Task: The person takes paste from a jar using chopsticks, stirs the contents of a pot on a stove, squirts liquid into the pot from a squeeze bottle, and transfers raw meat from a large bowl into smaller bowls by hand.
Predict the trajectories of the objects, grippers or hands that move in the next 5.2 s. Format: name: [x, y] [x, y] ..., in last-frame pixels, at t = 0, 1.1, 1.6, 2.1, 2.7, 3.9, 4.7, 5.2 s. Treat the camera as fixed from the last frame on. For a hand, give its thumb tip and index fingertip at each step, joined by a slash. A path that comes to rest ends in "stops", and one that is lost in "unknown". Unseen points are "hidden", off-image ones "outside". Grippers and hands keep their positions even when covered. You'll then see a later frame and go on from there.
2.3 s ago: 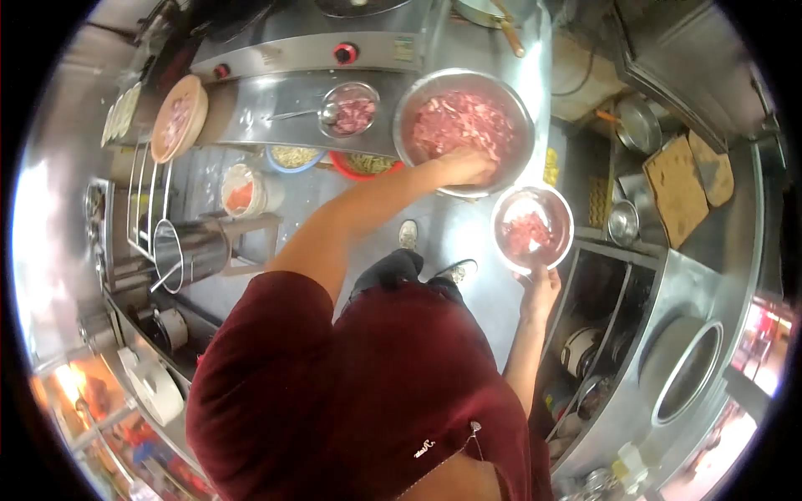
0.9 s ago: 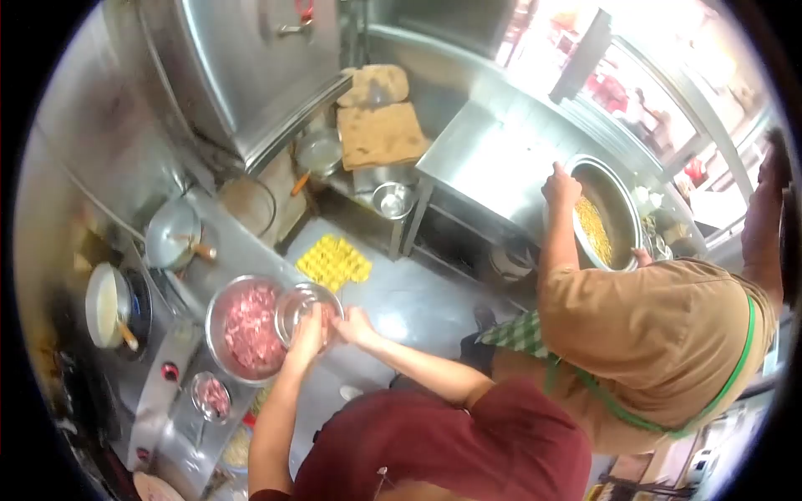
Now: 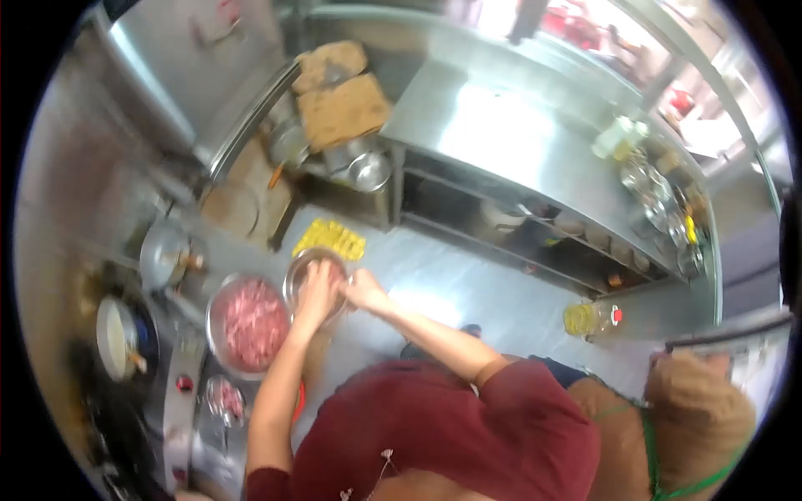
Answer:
small steel bowl of pink meat: [316, 286] [288, 305] [272, 328] [259, 391] [257, 404] [219, 384] stops
small steel bowl of dark meat with ladle: [226, 400] [226, 400] [226, 400] [226, 400] [221, 405] [217, 423] stops
left hand: [336, 285]/[330, 265] [295, 310]/[280, 295] [260, 339]/[249, 326] [244, 391]/[242, 383] [221, 418]/[219, 413] [268, 338]/[259, 323] [263, 349]/[252, 340] [244, 352]/[242, 349]
right hand: [341, 282]/[343, 289] [306, 293]/[304, 296] [288, 316]/[290, 320] [268, 386]/[270, 387] [266, 402]/[268, 401] [357, 348]/[360, 349] [356, 321]/[361, 323] [361, 326]/[367, 329]

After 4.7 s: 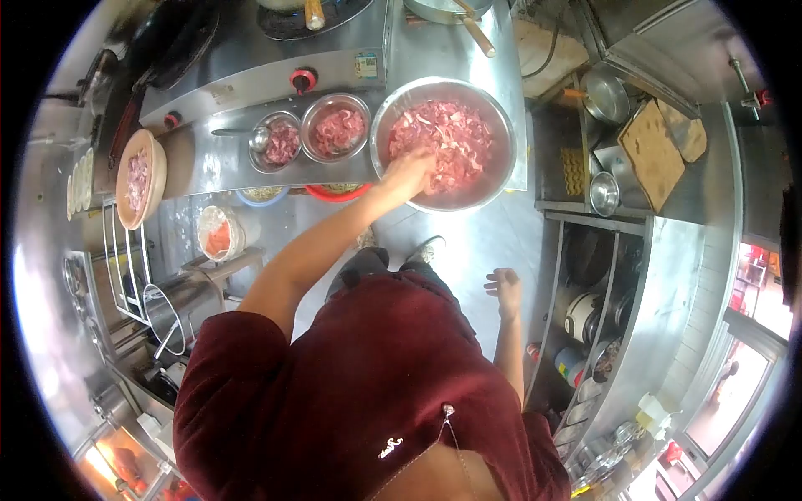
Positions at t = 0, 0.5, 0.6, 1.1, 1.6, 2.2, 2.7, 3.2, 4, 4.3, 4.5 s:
left hand: [427, 177]/[430, 158] [412, 156]/[412, 149] [416, 151]/[417, 148] [331, 122]/[334, 119] [444, 181]/[449, 166] [358, 128]/[359, 119] [437, 115]/[436, 110] [464, 131]/[457, 104] [457, 140]/[457, 112] [455, 144]/[453, 108] [452, 147]/[450, 117]
right hand: [499, 269]/[494, 272] [493, 274]/[488, 276] [493, 273]/[488, 276] [486, 266]/[484, 267] [486, 283]/[483, 285] [495, 281]/[492, 281] [497, 301]/[493, 301] [504, 295]/[501, 296] [504, 301]/[501, 300] stops

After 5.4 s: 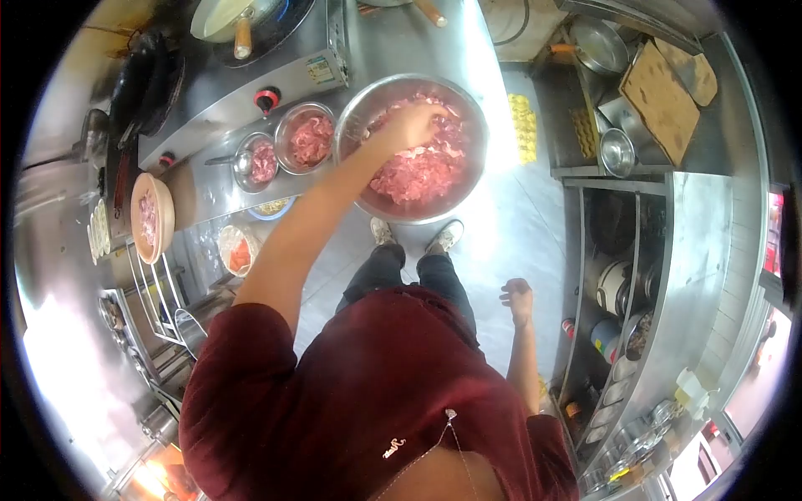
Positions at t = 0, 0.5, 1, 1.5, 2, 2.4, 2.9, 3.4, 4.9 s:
handful of raw meat: hidden hidden hidden [450, 123] [374, 145] [229, 164] [234, 154] hidden hidden
left hand: [434, 127]/[443, 106] [446, 122]/[449, 117] [454, 146]/[465, 130] [454, 123]/[459, 120] [371, 136]/[380, 119] [228, 162]/[235, 156] [233, 153]/[239, 147] [230, 156]/[237, 150] [374, 179]/[376, 170]
right hand: [509, 284]/[507, 283] [513, 289]/[510, 289] [512, 282]/[510, 282] [512, 279]/[510, 279] [505, 274]/[504, 274] [429, 290]/[429, 290] [406, 320]/[409, 320] [395, 315]/[396, 315] [412, 339]/[413, 336]

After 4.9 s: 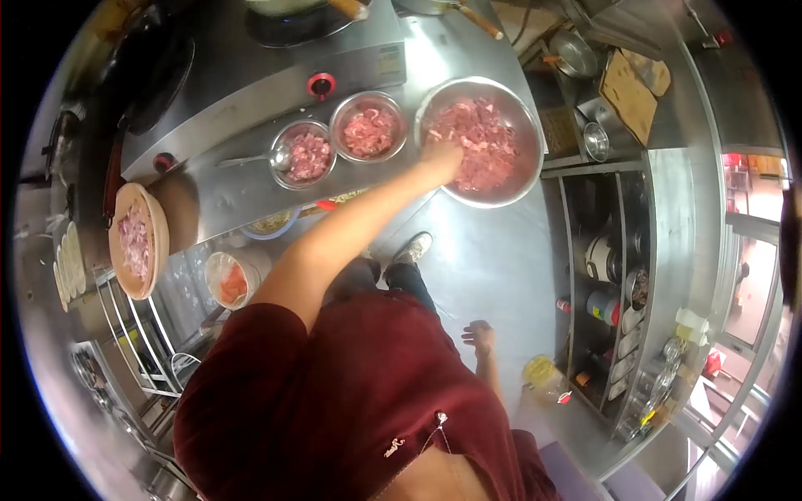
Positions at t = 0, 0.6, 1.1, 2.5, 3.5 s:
large steel bowl of raw meat: [479, 142] [479, 142] [479, 142] [479, 142] [545, 247]
left hand: [454, 165]/[451, 158] [466, 165]/[467, 162] [373, 132]/[371, 115] [404, 126]/[404, 108] [593, 271]/[597, 268]
right hand: [474, 325]/[471, 323] [489, 307]/[486, 307] [490, 297]/[486, 297] [498, 287]/[495, 288] [534, 291]/[528, 283]

